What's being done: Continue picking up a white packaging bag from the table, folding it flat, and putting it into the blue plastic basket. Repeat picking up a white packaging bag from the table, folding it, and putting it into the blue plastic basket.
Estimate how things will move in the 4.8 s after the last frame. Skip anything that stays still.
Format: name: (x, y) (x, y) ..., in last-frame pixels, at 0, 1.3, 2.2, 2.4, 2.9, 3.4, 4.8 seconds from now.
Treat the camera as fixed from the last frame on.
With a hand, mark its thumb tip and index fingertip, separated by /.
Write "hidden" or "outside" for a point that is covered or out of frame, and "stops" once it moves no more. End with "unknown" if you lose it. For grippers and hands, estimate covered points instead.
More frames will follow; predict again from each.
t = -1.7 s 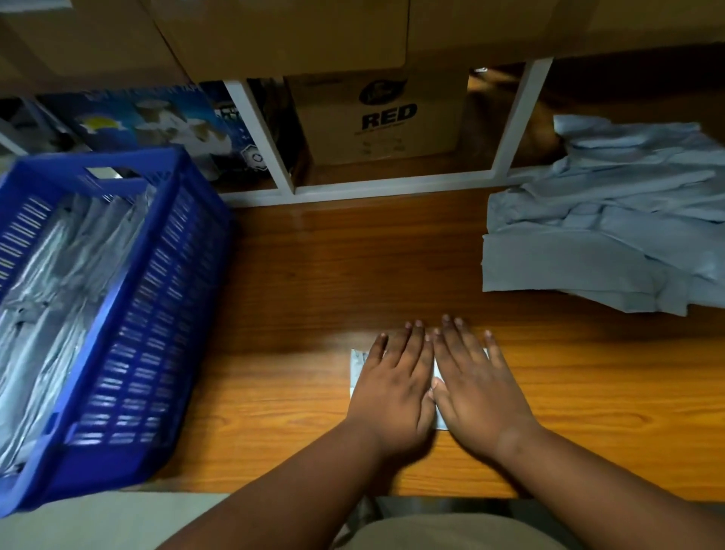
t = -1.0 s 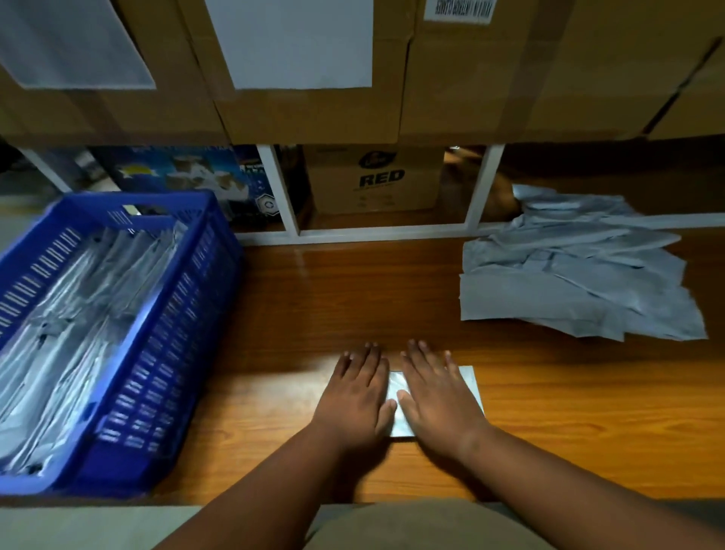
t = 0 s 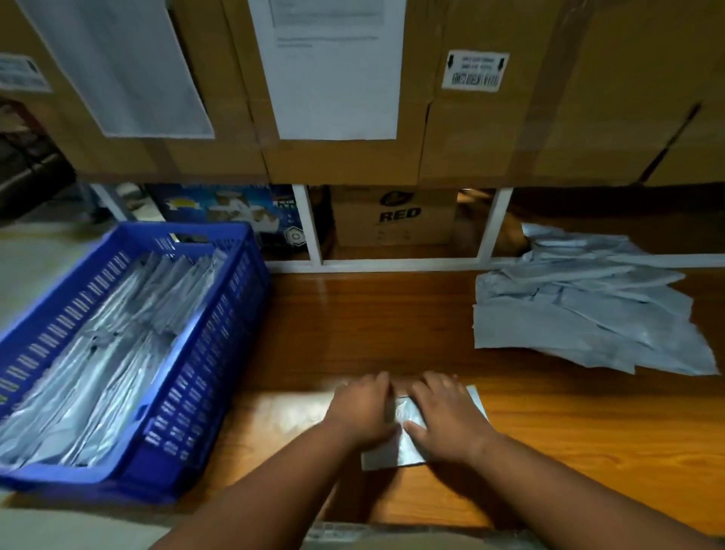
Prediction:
white packaging bag: (415, 429) (138, 387) (153, 389) (137, 404) hidden hidden hidden
white packaging bag: (535, 327) (535, 327) (535, 327) (535, 327) (535, 327) (552, 335) (412, 430)
left hand: (396, 421)/(383, 383) (127, 432)/(115, 421) (137, 432)/(135, 429) (148, 370)/(143, 370) (427, 339)/(437, 314) (564, 363)/(561, 318) (420, 432)/(411, 403)
right hand: (404, 422)/(410, 392) (180, 338)/(184, 345) (182, 368)/(186, 358) (170, 331)/(174, 332) (457, 352)/(444, 336) (615, 355)/(601, 345) (426, 417)/(423, 384)

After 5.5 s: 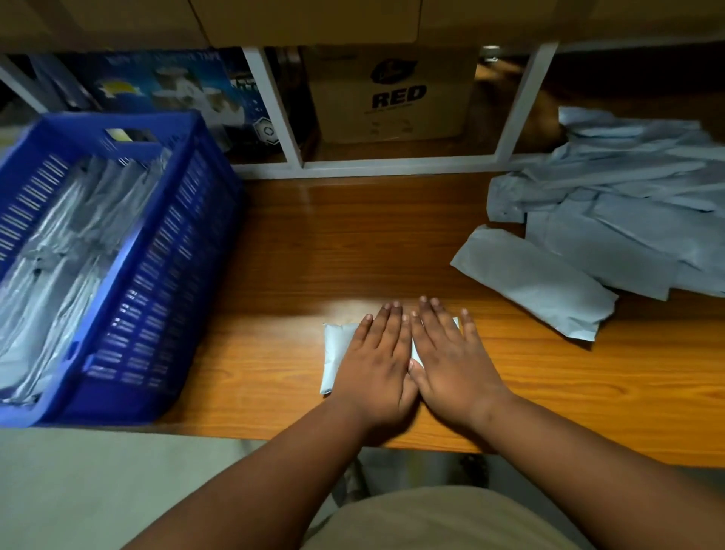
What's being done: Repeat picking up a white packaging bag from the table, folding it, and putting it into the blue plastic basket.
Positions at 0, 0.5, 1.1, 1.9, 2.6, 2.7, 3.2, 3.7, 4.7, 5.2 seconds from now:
white packaging bag: (401, 358) (398, 357) (388, 348) (385, 355) (386, 352) (385, 355) (384, 371) (143, 237) (97, 312) (85, 324)
left hand: (413, 369)/(405, 318) (391, 363)/(386, 319) (386, 362)/(382, 313) (368, 360)/(368, 316) (376, 361)/(368, 313) (378, 360)/(368, 313) (362, 351)/(351, 334) (99, 256)/(84, 243) (82, 368)/(77, 372) (75, 373)/(54, 372)
right hand: (411, 358)/(414, 312) (401, 350)/(407, 309) (391, 352)/(393, 310) (372, 352)/(376, 311) (382, 352)/(391, 306) (382, 353)/(389, 305) (384, 348)/(391, 331) (180, 187)/(185, 193) (134, 266)/(143, 261) (135, 275)/(134, 271)

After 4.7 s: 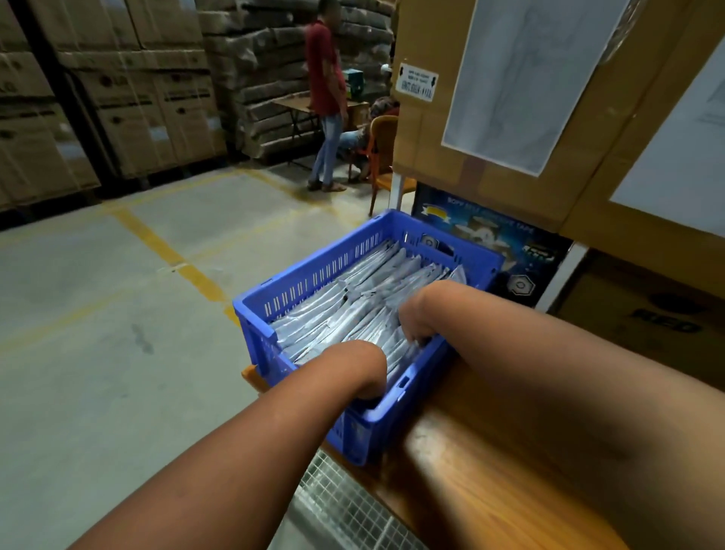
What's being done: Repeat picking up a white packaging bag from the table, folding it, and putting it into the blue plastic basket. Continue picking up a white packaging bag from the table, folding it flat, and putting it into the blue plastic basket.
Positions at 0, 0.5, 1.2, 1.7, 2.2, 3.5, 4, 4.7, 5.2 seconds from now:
left hand: (367, 389)/(362, 389) (363, 390)/(362, 382) (547, 364)/(539, 354) outside outside outside/(607, 505) outside/(603, 502) outside/(617, 514) outside/(631, 512)
right hand: (423, 336)/(424, 334) (422, 343)/(427, 341) (566, 371)/(561, 360) outside outside (608, 549)/(612, 506) (605, 549)/(615, 505) outside/(636, 531) outside/(647, 526)

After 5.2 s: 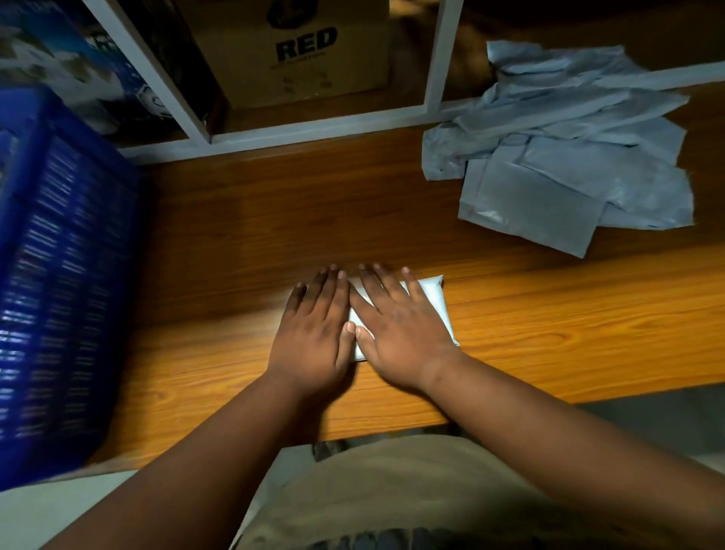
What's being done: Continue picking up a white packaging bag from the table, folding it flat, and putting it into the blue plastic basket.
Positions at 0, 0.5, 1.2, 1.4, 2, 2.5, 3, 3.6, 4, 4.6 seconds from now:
white packaging bag: (374, 321) (372, 320) (372, 321) (373, 323) (358, 337) (205, 269) outside outside outside outside
left hand: (347, 322)/(341, 279) (351, 323)/(338, 278) (379, 320)/(368, 272) (380, 322)/(368, 272) (369, 357)/(341, 305) (158, 315)/(131, 300) outside outside outside outside
right hand: (356, 324)/(353, 281) (358, 325)/(356, 277) (386, 317)/(381, 271) (385, 320)/(381, 273) (378, 343)/(356, 279) (238, 251)/(230, 246) outside outside outside outside

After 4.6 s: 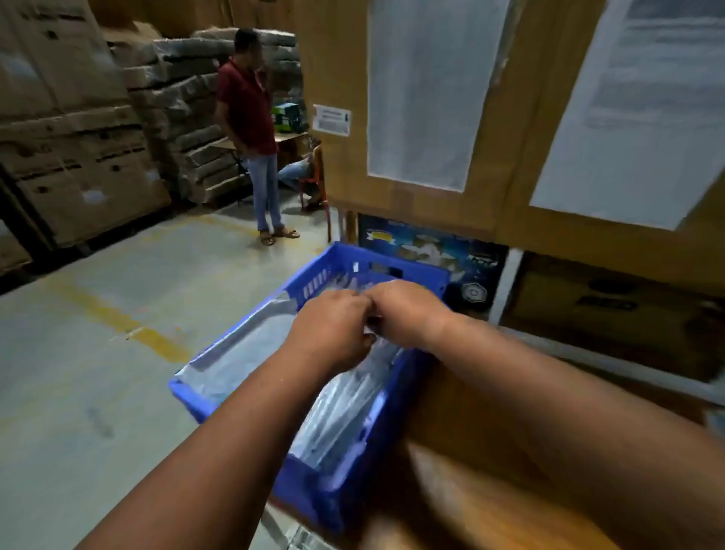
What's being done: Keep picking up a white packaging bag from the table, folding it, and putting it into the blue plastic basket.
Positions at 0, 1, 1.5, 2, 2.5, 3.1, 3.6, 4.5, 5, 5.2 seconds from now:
left hand: (374, 333)/(369, 317) outside outside (616, 546)/(590, 492) (614, 522)/(596, 507) (572, 504)/(555, 492) outside/(675, 543) outside/(630, 519) outside/(616, 514) outside/(620, 513)
right hand: (369, 318)/(370, 320) outside outside outside/(665, 536) (668, 548)/(669, 547) outside/(687, 540) outside/(679, 532) outside/(682, 527) outside/(638, 515) outside/(635, 514)

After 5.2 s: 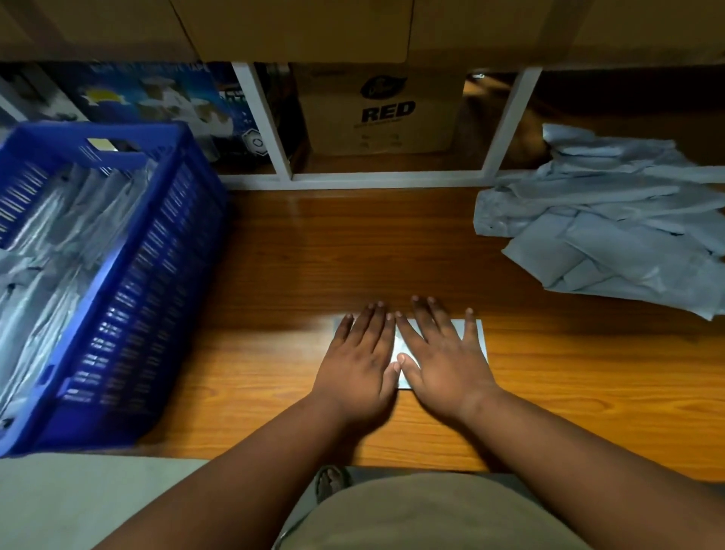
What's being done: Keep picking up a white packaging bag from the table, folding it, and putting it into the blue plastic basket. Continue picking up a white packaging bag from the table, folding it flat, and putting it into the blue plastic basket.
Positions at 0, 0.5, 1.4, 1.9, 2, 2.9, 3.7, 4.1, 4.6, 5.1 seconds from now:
white packaging bag: (410, 353) (394, 354) (402, 361) (329, 345) (281, 327) outside outside outside outside hidden
left hand: (396, 360)/(389, 315) (368, 371)/(352, 320) (364, 353)/(353, 326) (291, 303)/(285, 299) (237, 295)/(222, 291) outside outside outside (99, 208)/(73, 217) (487, 262)/(479, 245)
right hand: (401, 352)/(402, 310) (413, 362)/(414, 315) (404, 355)/(401, 312) (359, 309)/(364, 305) (344, 291)/(350, 291) outside outside outside (123, 195)/(126, 183) (507, 261)/(509, 244)

